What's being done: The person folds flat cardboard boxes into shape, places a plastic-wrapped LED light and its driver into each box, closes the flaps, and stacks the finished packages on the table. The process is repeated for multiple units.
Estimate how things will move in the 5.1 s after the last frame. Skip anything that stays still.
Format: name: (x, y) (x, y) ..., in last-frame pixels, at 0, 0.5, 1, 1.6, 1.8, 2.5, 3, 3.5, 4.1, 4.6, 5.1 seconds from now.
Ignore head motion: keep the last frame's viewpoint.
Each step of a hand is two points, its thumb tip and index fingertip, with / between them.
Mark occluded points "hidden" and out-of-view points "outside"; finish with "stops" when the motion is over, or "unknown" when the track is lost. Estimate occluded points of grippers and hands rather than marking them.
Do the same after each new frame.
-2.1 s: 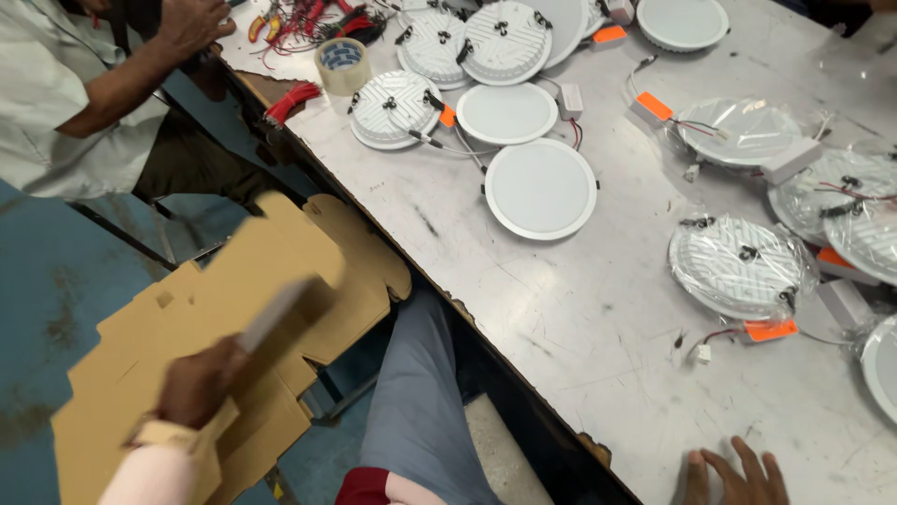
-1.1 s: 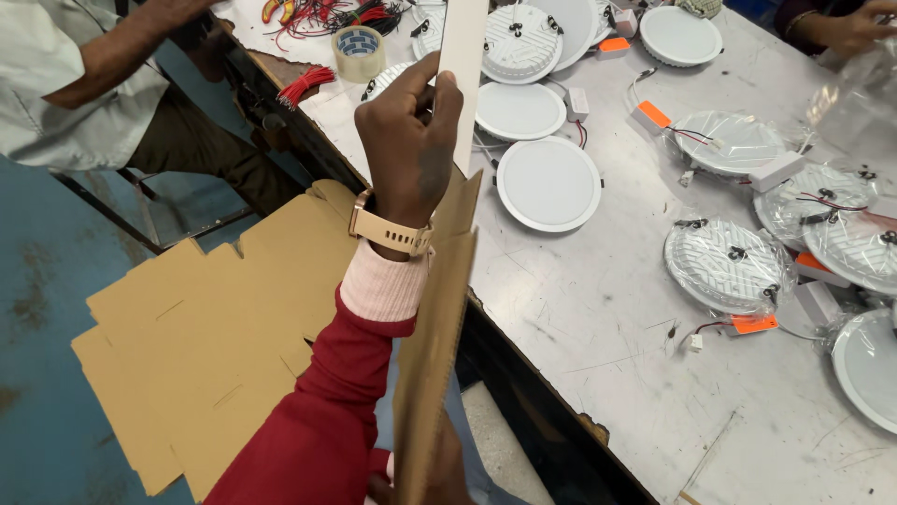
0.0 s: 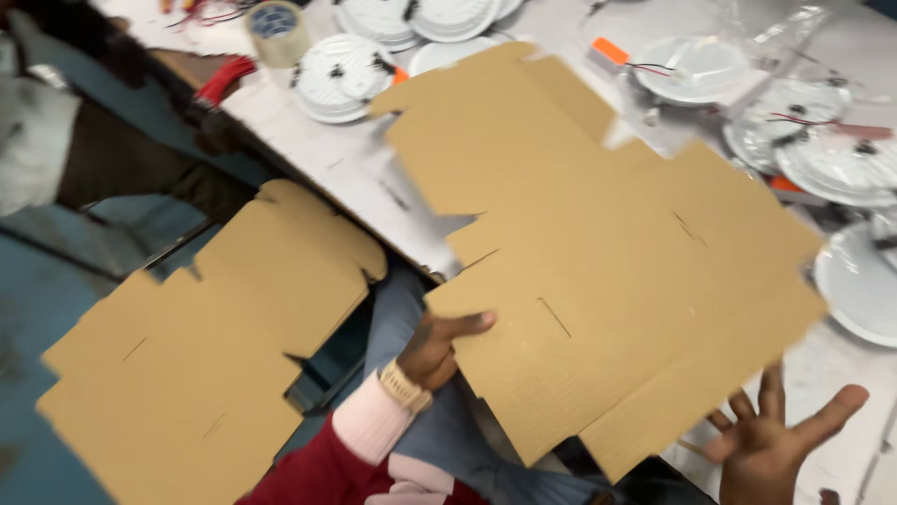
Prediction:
brown and white cardboard box: (603, 267) (594, 280) (540, 293) (547, 299) (525, 294) (606, 281) (570, 285) (552, 276) (671, 386) (685, 315) (666, 300)
left hand: (489, 322)/(499, 291) (543, 404)/(526, 327) (490, 356)/(483, 303) (467, 339)/(480, 316) (433, 318)/(446, 305) (556, 329)/(542, 297) (509, 342)/(511, 338) (497, 376)/(485, 332) (528, 318)/(549, 289) (570, 440)/(589, 396) (546, 392)/(529, 362)
right hand: (717, 441)/(815, 389) (775, 455)/(748, 421) (656, 463)/(686, 461) outside/(669, 392) (586, 504)/(652, 423) (633, 374)/(674, 362) (521, 374)/(549, 382) (537, 417)/(549, 394) (768, 483)/(761, 464) (700, 439)/(694, 424) (613, 432)/(616, 417)

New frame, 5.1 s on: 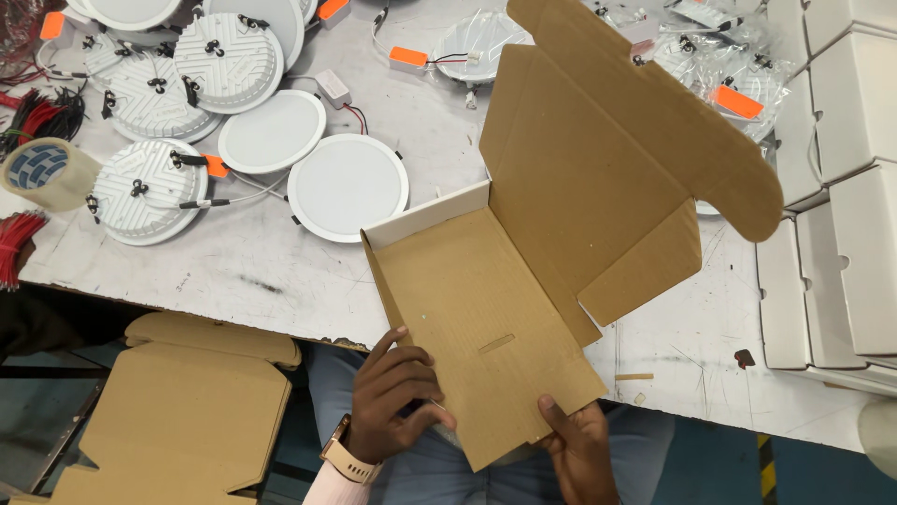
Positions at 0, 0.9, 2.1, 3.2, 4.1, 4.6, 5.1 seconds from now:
brown and white cardboard box: (526, 267) (495, 284) (539, 279) (551, 287) (431, 296) (412, 266) (421, 256)
plastic-wrapped round LED light with driver: (552, 170) (552, 170) (552, 170) (552, 170) (552, 170) (538, 179) (588, 210)
left hand: (458, 424)/(433, 401) (433, 449)/(419, 364) (432, 396)/(443, 368) (531, 373)/(502, 339) (506, 415)/(484, 347) (372, 361)/(310, 319) (394, 292)/(328, 239)
right hand: (547, 400)/(546, 381) (571, 354)/(566, 329) (587, 365)/(578, 345) (543, 367)/(561, 384) (492, 326)/(505, 290) (544, 181)/(584, 176) (625, 222)/(625, 209)

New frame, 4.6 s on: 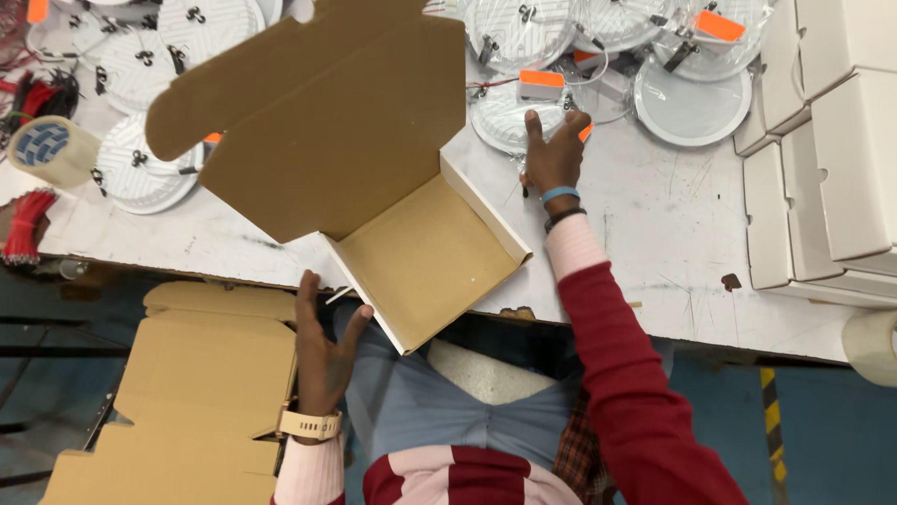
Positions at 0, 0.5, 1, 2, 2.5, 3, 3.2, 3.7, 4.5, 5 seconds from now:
brown and white cardboard box: (392, 203) (403, 196) (429, 185) (394, 156) (387, 169) (439, 195) (447, 198) stops
plastic-wrapped round LED light with driver: (516, 116) (572, 145) (568, 152) (596, 184) stops
plastic-wrapped round LED light with driver: (521, 28) (521, 28) (521, 28) (498, 58) (456, 77) (383, 224) (400, 227) (411, 229) (455, 287) (460, 289)
left hand: (367, 308)/(304, 272) (384, 243)/(316, 196) (390, 237)/(347, 187) (373, 228)/(309, 186) (367, 216)/(307, 180) (378, 221)/(354, 184) (354, 219)/(355, 196) (430, 233)/(387, 194) (453, 253)/(433, 233) (437, 258)/(436, 227)
right hand: (527, 125)/(567, 118) (610, 160)/(610, 147) (590, 156)/(597, 161) (550, 66)/(576, 76) (580, 56)/(596, 64) (390, 191)/(404, 185) (372, 201)/(386, 179) (495, 232)/(501, 200) (520, 252)/(513, 224) (566, 274)/(565, 260)

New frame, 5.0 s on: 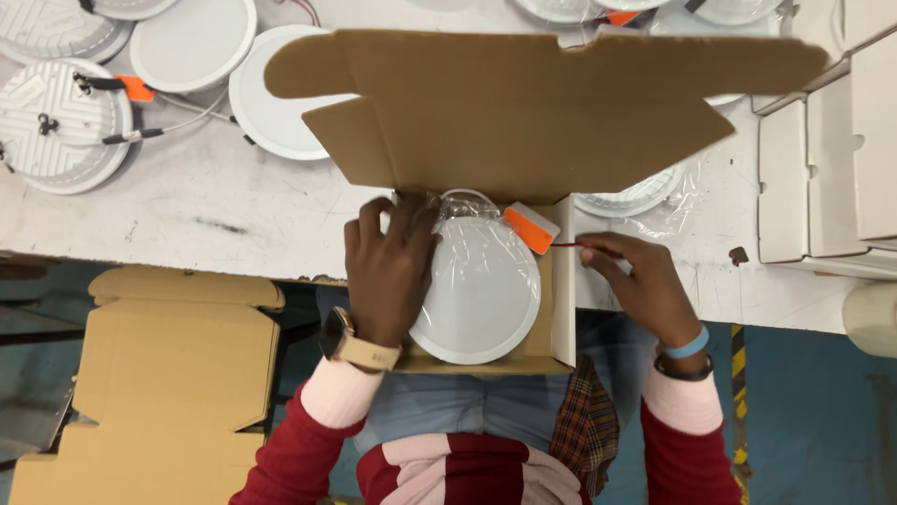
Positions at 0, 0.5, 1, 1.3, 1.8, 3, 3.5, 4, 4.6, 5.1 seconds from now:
brown and white cardboard box: (491, 217) (490, 190) (471, 166) (474, 164) (483, 146) (497, 143) (508, 157) (501, 158) (506, 140) (506, 142)
plastic-wrapped round LED light with driver: (472, 288) (476, 264) (469, 222) (467, 225) (467, 225) hidden hidden hidden hidden hidden
left hand: (437, 237)/(435, 202) (474, 212)/(466, 179) (459, 170)/(451, 140) (314, 88)/(253, 48) (419, 87)/(355, 21) (397, 157)/(385, 88) (382, 136)/(360, 92) (355, 139)/(335, 72) (379, 97)/(347, 15) (378, 106)/(381, 48)
right hand: (581, 251)/(579, 235) (540, 264)/(546, 255) (565, 267)/(544, 262) (639, 165)/(670, 123) (571, 103)/(618, 24) (619, 114)/(612, 88) (637, 121)/(631, 98) (643, 144)/(653, 80) (661, 78)/(676, 29) (658, 97)/(659, 49)

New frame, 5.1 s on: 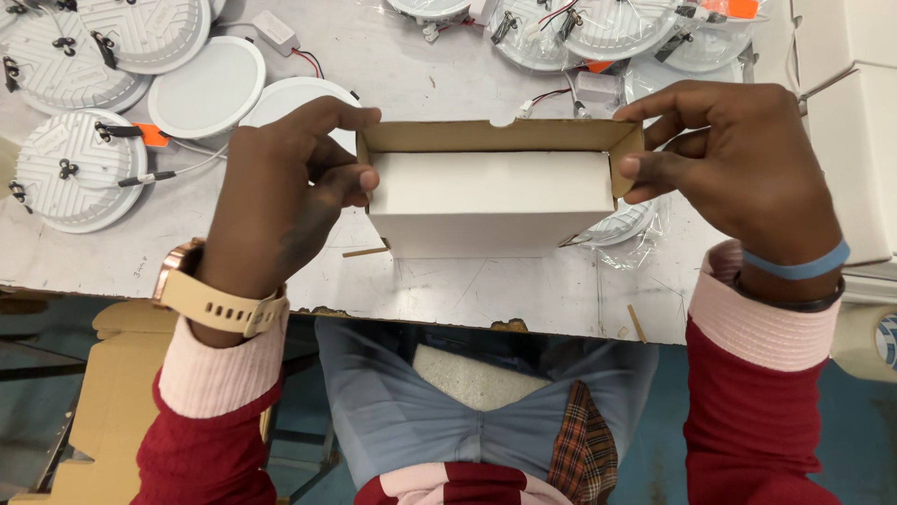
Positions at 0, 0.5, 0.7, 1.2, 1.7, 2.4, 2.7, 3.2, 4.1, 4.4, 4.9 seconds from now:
brown and white cardboard box: (491, 194) (496, 192) (491, 195) (501, 194) (501, 208) (490, 211) (740, 216) outside outside outside hidden
left hand: (371, 167)/(373, 117) (371, 176)/(373, 127) (369, 176)/(373, 128) (417, 250)/(405, 137) (430, 243)/(412, 219) (450, 220)/(435, 180) (435, 257)/(385, 199) (436, 255)/(420, 232) (434, 263)/(421, 244) (436, 259)/(423, 239) (385, 282)/(395, 266)
right hand: (626, 156)/(624, 114) (624, 171)/(627, 132) (616, 178)/(627, 143) (565, 243)/(599, 145) (557, 247)/(593, 189) (526, 265)/(581, 201) (799, 279)/outside outside outside outside (489, 274)/(484, 237)

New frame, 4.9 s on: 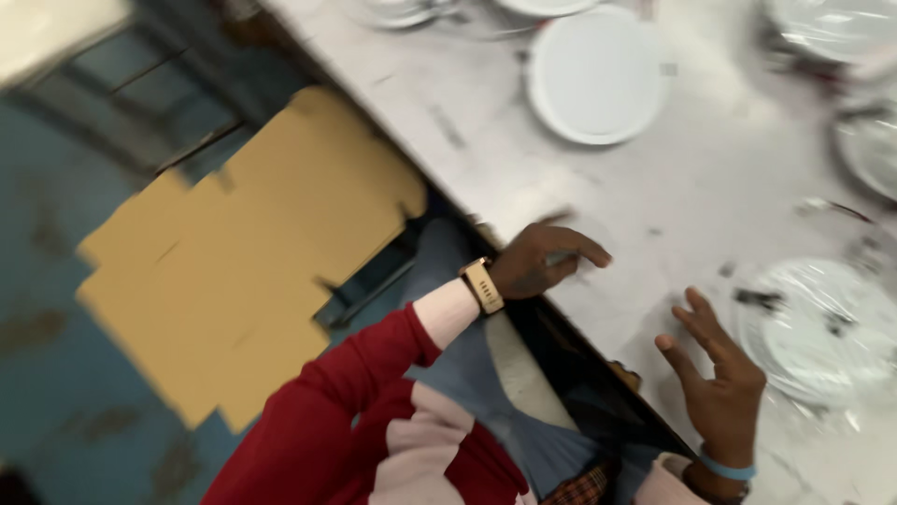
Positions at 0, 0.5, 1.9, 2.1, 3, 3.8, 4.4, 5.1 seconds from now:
flat brown cardboard box blank: (245, 260) (246, 264) (855, 333) outside outside (803, 382) (808, 388) outside
left hand: (567, 265)/(590, 261) (353, 282)/(336, 235) outside/(648, 490) (592, 480)/(613, 449) (552, 421)/(568, 366) (523, 330)/(496, 284) (506, 426)/(597, 374) (603, 326)/(643, 274)
right hand: (665, 338)/(692, 306) (639, 326)/(650, 314) (725, 369)/(736, 355) (875, 469)/outside (782, 483)/(779, 476) (662, 418)/(684, 395) (698, 445)/(730, 417) (712, 415)/(715, 393)

